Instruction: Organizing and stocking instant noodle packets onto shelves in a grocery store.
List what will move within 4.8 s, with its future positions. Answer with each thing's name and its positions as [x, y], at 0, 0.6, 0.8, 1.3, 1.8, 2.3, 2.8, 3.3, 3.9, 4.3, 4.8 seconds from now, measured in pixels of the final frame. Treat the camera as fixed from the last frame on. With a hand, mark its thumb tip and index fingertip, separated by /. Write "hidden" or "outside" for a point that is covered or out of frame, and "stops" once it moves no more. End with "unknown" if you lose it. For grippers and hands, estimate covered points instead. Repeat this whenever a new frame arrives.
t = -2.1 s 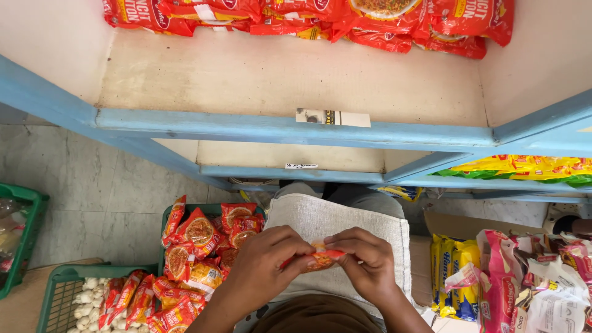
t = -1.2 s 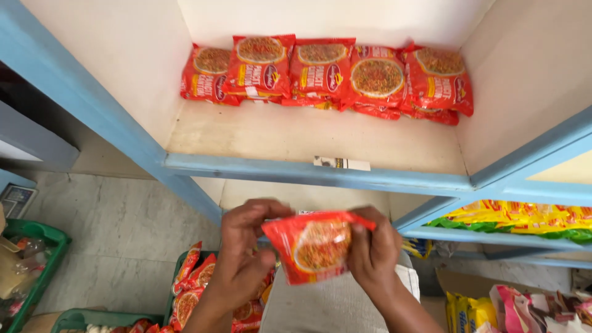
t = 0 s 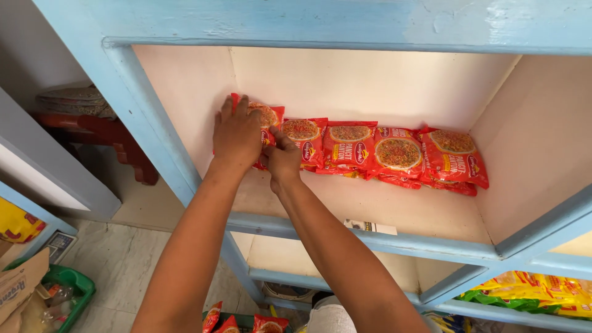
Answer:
red Pancit Canton noodle packet: [259, 126] [254, 134] [255, 135] [243, 141] [248, 142] [248, 143] [249, 151] stops
left hand: [250, 126]/[250, 112] [259, 133]/[256, 130] [261, 131]/[259, 121] [267, 139]/[263, 123] [267, 136]/[265, 123] [269, 136]/[266, 121] [247, 160]/[249, 145] outside/[228, 331] outside outside outside
right hand: [265, 148]/[271, 128] [262, 150]/[254, 134] [274, 140]/[266, 129] [275, 154]/[283, 128] [277, 147]/[283, 125] [280, 148]/[288, 126] [262, 201]/[252, 166] outside outside outside [297, 324]/[291, 319]

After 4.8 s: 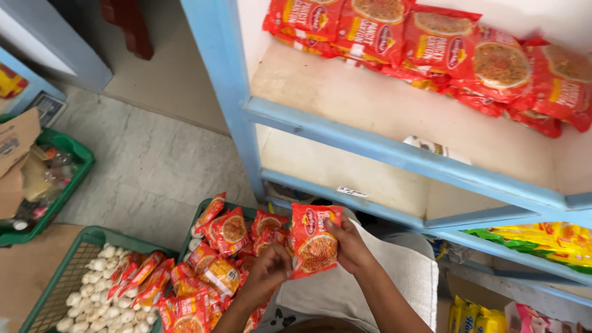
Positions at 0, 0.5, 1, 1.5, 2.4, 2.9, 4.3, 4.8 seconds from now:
red Pancit Canton noodle packet: [315, 240] [354, 258] [373, 274] [391, 277] [440, 282] [475, 250] [574, 174] [563, 164]
left hand: [293, 275]/[290, 268] [339, 248]/[339, 239] [373, 262]/[369, 251] [384, 267]/[380, 262] [425, 282]/[432, 270] [498, 232]/[499, 219] [542, 174]/[548, 143] [536, 173]/[545, 141]
right hand: [325, 220]/[317, 215] [371, 246]/[371, 238] [389, 257]/[391, 262] [408, 272]/[402, 273] [446, 296]/[455, 290] [444, 277]/[474, 252] outside [576, 208]/[565, 187]

